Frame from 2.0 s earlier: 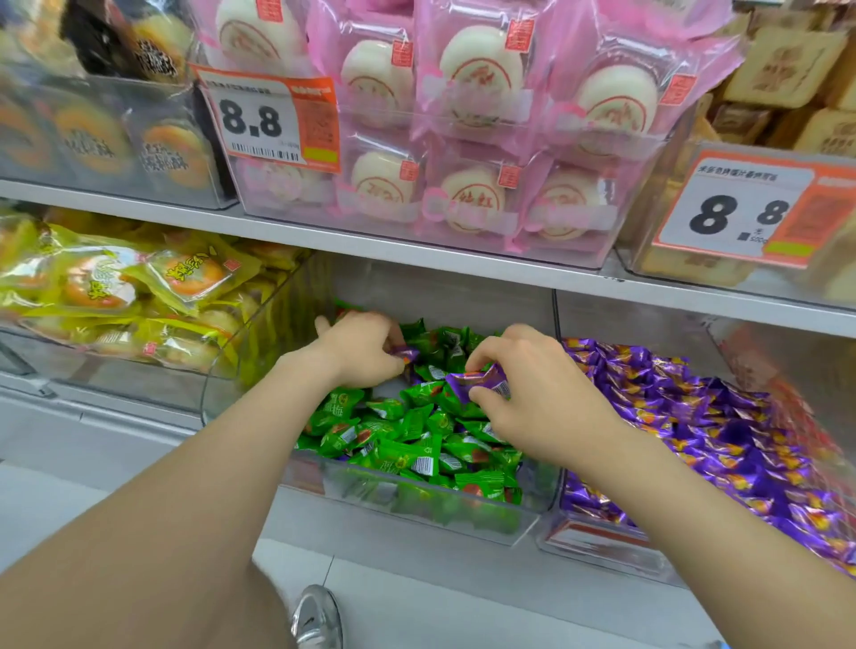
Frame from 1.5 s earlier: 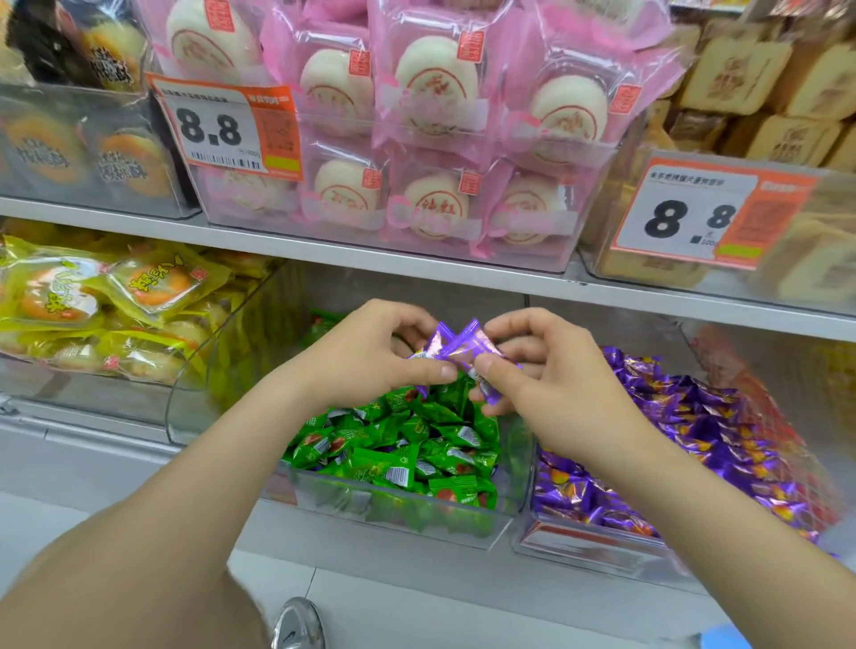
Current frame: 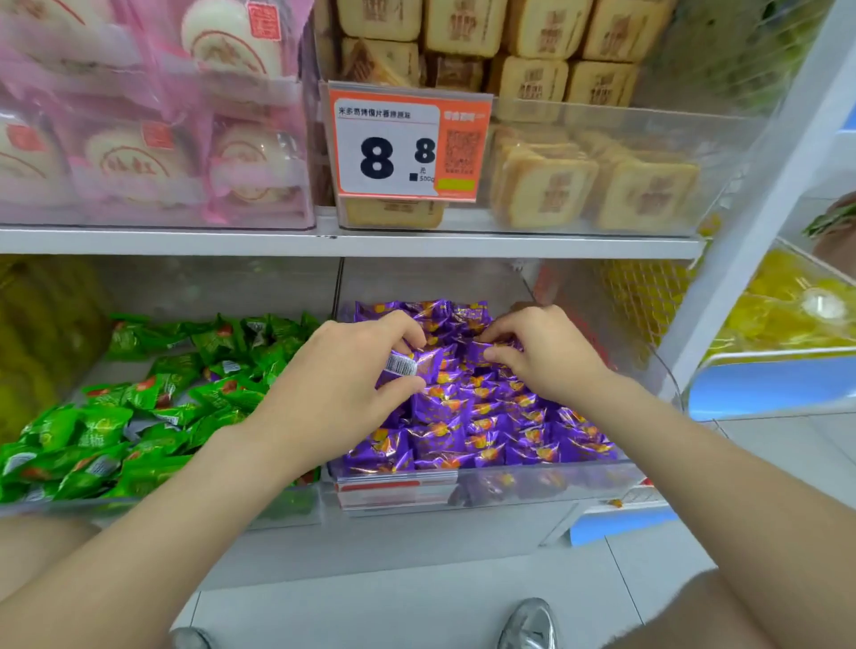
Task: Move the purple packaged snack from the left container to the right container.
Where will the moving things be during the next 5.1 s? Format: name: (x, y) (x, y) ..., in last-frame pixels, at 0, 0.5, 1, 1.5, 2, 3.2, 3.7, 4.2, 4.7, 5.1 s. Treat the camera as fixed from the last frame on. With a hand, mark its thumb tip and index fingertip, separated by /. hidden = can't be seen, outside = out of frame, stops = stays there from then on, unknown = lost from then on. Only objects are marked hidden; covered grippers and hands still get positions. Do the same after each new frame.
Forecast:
purple snack packet: (413, 364) (405, 345) (451, 362) (493, 371) (486, 372) hidden hidden hidden hidden hidden
purple snack packet: hidden hidden hidden hidden hidden hidden (206, 401) (183, 344) (301, 324) (308, 326)
left hand: (430, 378)/(426, 345) (390, 369)/(414, 324) (438, 357)/(430, 353) (397, 363)/(406, 366) (395, 368)/(401, 374) (185, 396)/(226, 349) (208, 412)/(188, 401) (183, 331)/(163, 358) (236, 357)/(276, 308) (216, 381)/(199, 361)
right hand: (483, 351)/(482, 340) (476, 354)/(473, 344) (441, 383)/(435, 342) (494, 392)/(494, 364) (484, 377)/(472, 358) (255, 409)/(232, 397) (282, 408)/(235, 388) (204, 361)/(191, 301) (280, 325)/(302, 297) (291, 330)/(303, 308)

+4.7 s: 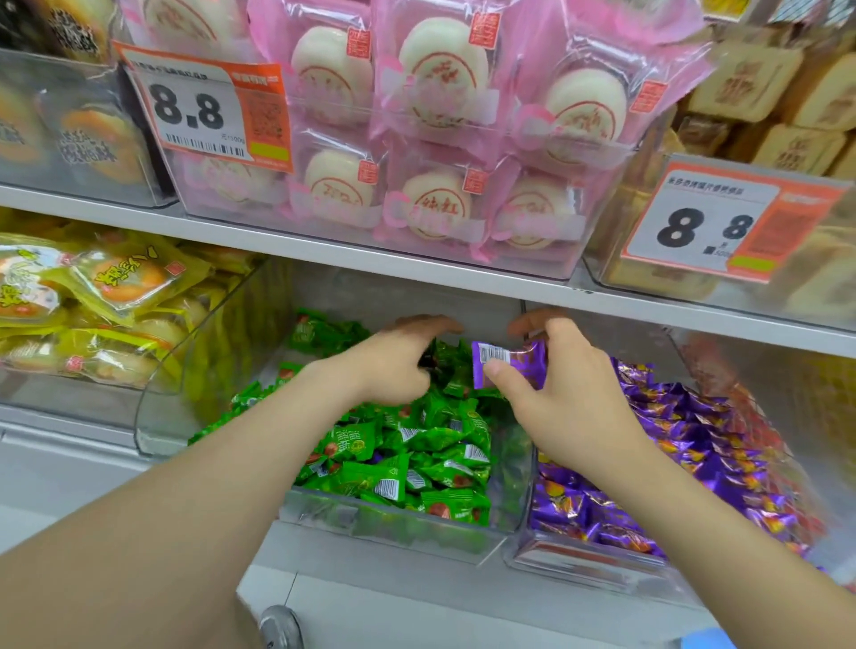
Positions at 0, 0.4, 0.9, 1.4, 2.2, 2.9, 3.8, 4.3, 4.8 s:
purple snack packet: (510, 364) (519, 368) (509, 380) (513, 391) (514, 377) (650, 390) (680, 460) hidden hidden
purple snack packet: hidden hidden hidden hidden (407, 359) (560, 377) (642, 432) (672, 452) (696, 474)
left hand: (416, 374)/(453, 333) (386, 391)/(366, 366) (408, 430)/(433, 356) (395, 384)/(400, 338) (413, 390)/(431, 358) (545, 392)/(603, 364) (642, 442)/(665, 418) (664, 452)/(677, 418) (631, 452)/(643, 459)
right hand: (493, 361)/(515, 337) (505, 370)/(517, 349) (489, 382)/(511, 375) (494, 394)/(511, 383) (502, 397)/(504, 371) (645, 393)/(643, 384) (677, 477)/(665, 457) (686, 459)/(678, 437) (713, 484)/(719, 479)

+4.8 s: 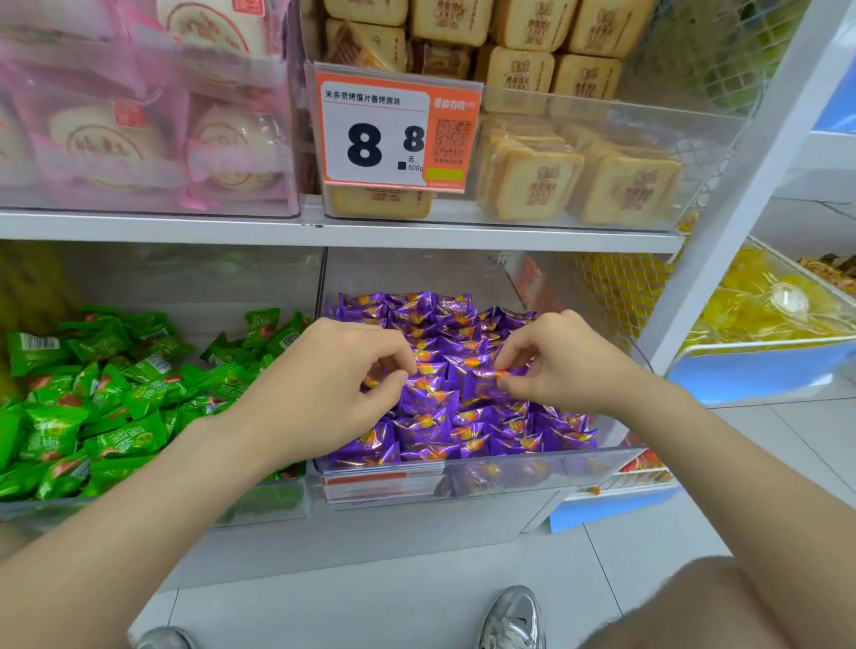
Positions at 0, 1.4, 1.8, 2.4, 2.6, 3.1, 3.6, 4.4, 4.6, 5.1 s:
purple snack packet: hidden hidden hidden (201, 357) (171, 369) (214, 369) (216, 356) (215, 378) (216, 377) (198, 333)
purple snack packet: hidden hidden hidden hidden hidden hidden hidden (150, 458) (163, 454) (132, 375)
left hand: (405, 374)/(414, 376) (194, 391)/(247, 351) (199, 407)/(225, 368) (193, 343)/(186, 356) (175, 355)/(167, 375) (188, 447)/(224, 374) (167, 461)/(167, 415) (161, 483)/(153, 447) (167, 484)/(187, 433) (158, 394)/(141, 368)
right hand: (500, 384)/(504, 380) (289, 368)/(268, 372) (232, 411)/(205, 394) (235, 361)/(258, 366) (173, 395)/(189, 345) (184, 395)/(213, 349) (200, 364)/(202, 335) (203, 388)/(199, 360) (205, 386)/(201, 359) (185, 353)/(208, 328)

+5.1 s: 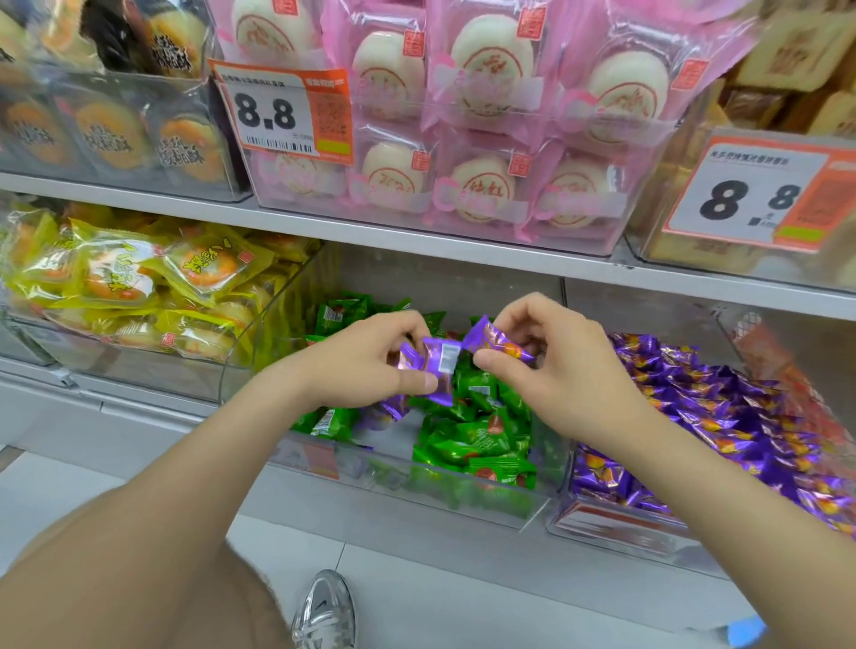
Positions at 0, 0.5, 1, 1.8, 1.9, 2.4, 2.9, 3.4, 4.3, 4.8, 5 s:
purple snack packet: (498, 344) (595, 347) (747, 440) (758, 480) (758, 484) hidden hidden hidden hidden hidden hidden
purple snack packet: (440, 368) (517, 347) (695, 396) (770, 456) (780, 457) (817, 479) (771, 509) (802, 526) hidden hidden hidden
purple snack packet: (404, 376) (492, 361) (629, 390) (699, 427) (707, 425) (738, 447) (726, 434) (743, 449) (772, 519) (746, 517) (765, 521)
left hand: (439, 385)/(428, 360) (536, 361)/(547, 343) (654, 400)/(689, 381) (715, 447)/(746, 436) (722, 453)/(754, 429) (751, 472)/(795, 445) (714, 449)/(775, 414) (753, 480)/(774, 440) (725, 477)/(741, 488) (720, 467)/(716, 480) (716, 454)/(727, 461)
right hand: (478, 358)/(500, 341) (585, 353)/(582, 342) (754, 445)/(736, 422) (735, 496)/(724, 472) (742, 465)/(737, 457) (793, 468)/(750, 460) (764, 532)/(761, 504) (793, 431)/(774, 466) (795, 516)/(781, 500) (786, 544)/(771, 526) (759, 491)/(754, 492)

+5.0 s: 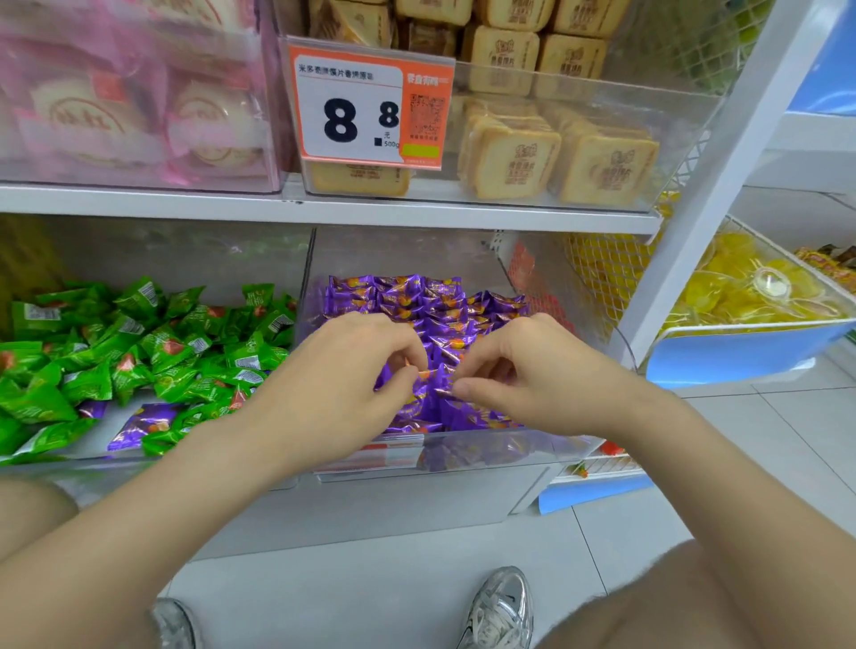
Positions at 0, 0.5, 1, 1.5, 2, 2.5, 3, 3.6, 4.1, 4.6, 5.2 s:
purple snack packet: (143, 426) (143, 426) (144, 429) (91, 399) (157, 376) (127, 361) (132, 356) (143, 342) (208, 309) (365, 296) (508, 294)
purple snack packet: (92, 408) (92, 408) (92, 408) (92, 408) (92, 408) (83, 408) (111, 431) (110, 399) (119, 296) (301, 281) (431, 287)
purple snack packet: hidden hidden hidden hidden hidden hidden hidden hidden (118, 335) (289, 310) (409, 306)
left hand: (413, 367)/(422, 371) (61, 354)/(92, 359) (16, 464)/(65, 366) (4, 352)/(30, 315) (54, 420)/(123, 365) (68, 412)/(78, 393) (93, 463)/(131, 399) (77, 431)/(121, 394) (162, 314)/(166, 273) (316, 307)/(311, 280) (441, 298)/(426, 271)
right hand: (456, 390)/(456, 391) (227, 372)/(196, 378) (146, 433)/(123, 405) (71, 414)/(100, 372) (139, 389)/(173, 361) (99, 383)/(102, 354) (103, 373)/(114, 350) (146, 351)/(133, 332) (186, 340)/(188, 301) (379, 295)/(371, 309) (526, 305)/(520, 294)

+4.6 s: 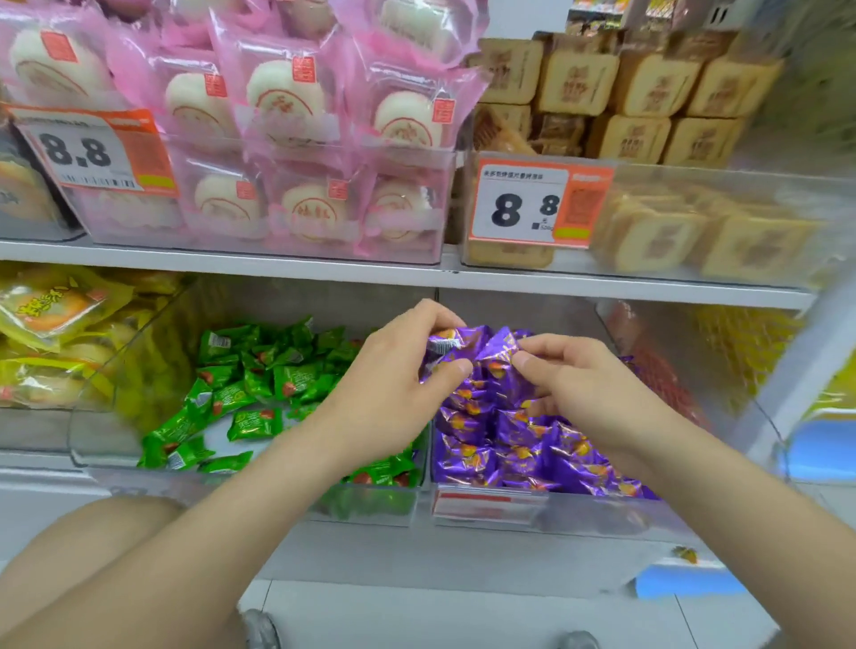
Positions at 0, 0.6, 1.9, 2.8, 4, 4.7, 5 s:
purple snack packet: (500, 355) (623, 356) hidden hidden hidden hidden hidden
purple snack packet: (455, 341) (568, 350) (583, 368) (600, 355) (596, 348) hidden hidden
purple snack packet: (441, 365) (538, 366) (551, 379) (559, 375) (563, 377) (596, 357) (625, 369)
left hand: (465, 365)/(462, 340) (572, 361)/(554, 334) (574, 375)/(574, 354) (578, 379)/(558, 379) (575, 383)/(562, 386) (557, 366)/(553, 371) (562, 402)/(561, 406)
right hand: (514, 355)/(506, 368) (644, 370)/(636, 357) (620, 329)/(600, 352) (608, 361)/(594, 343) (620, 363)/(595, 347) (605, 364)/(605, 355) (621, 371)/(631, 361)

